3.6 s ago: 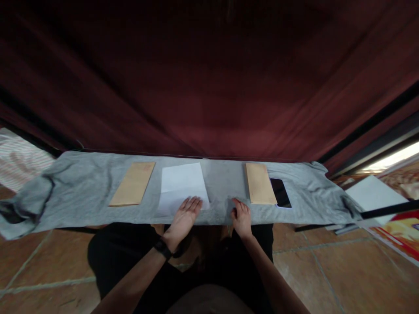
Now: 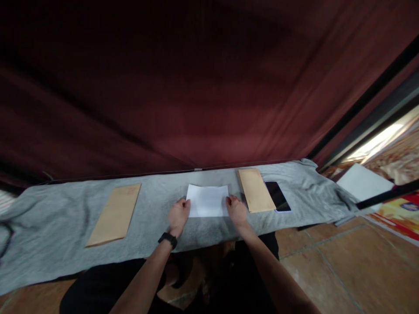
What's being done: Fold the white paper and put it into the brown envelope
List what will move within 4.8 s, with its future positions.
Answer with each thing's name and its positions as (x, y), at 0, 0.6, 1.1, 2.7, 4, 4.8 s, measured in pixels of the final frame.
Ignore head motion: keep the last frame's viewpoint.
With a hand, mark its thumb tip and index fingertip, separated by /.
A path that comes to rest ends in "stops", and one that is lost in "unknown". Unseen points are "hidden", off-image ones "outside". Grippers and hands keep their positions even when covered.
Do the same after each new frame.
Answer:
left hand: (188, 201)/(188, 207) (189, 202)/(187, 204) (207, 203)/(210, 193) (195, 211)/(192, 203) (206, 206)/(202, 196) (194, 210)/(186, 200)
right hand: (229, 200)/(229, 201) (213, 207)/(215, 196) (209, 200)/(209, 191) (210, 215)/(212, 205) (209, 208)/(209, 197) (223, 203)/(223, 200)

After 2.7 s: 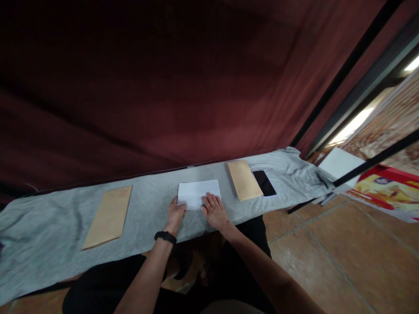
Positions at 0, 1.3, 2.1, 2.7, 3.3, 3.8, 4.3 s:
white sheet of paper: (199, 194) (195, 201) (197, 201) (196, 180) (204, 205) stops
left hand: (187, 205)/(184, 198) (198, 199)/(194, 191) (186, 204)/(178, 196) unknown
right hand: (202, 207)/(203, 198) (201, 201)/(200, 191) (214, 195)/(214, 192) (206, 202)/(200, 201) (217, 227)/(209, 221) (217, 229)/(208, 219) (220, 225)/(209, 219)

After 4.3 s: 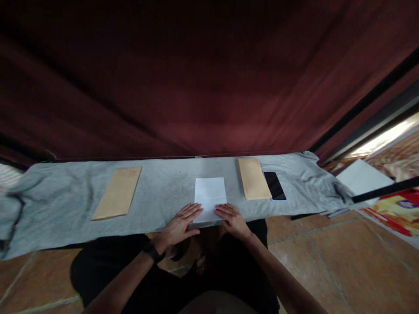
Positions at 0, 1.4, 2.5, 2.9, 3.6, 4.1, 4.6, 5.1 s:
white sheet of paper: (210, 200) (211, 200) (210, 189) (211, 190) (210, 191) (205, 194) stops
left hand: (199, 226)/(204, 211) (202, 215)/(206, 211) (199, 190)/(197, 192) (199, 189)/(196, 192) (196, 194)/(196, 193) (185, 194)/(187, 194) (185, 197)/(185, 186) (204, 198)/(202, 188)
right hand: (223, 220)/(213, 213) (223, 212)/(217, 208) (223, 189)/(228, 190) (223, 188)/(228, 188) (222, 209)/(216, 202) (192, 219)/(191, 205) (202, 199)/(203, 188) (203, 197)/(204, 186)

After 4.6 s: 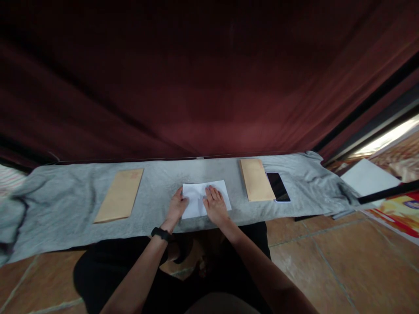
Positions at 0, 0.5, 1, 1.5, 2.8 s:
left hand: (188, 199)/(187, 188) (207, 200)/(204, 190) (193, 204)/(188, 193) (193, 204)/(188, 193) (189, 203)/(182, 192)
right hand: (204, 201)/(206, 190) (205, 199)/(206, 188) (224, 197)/(227, 187) (204, 198)/(207, 187) (221, 199)/(225, 187)

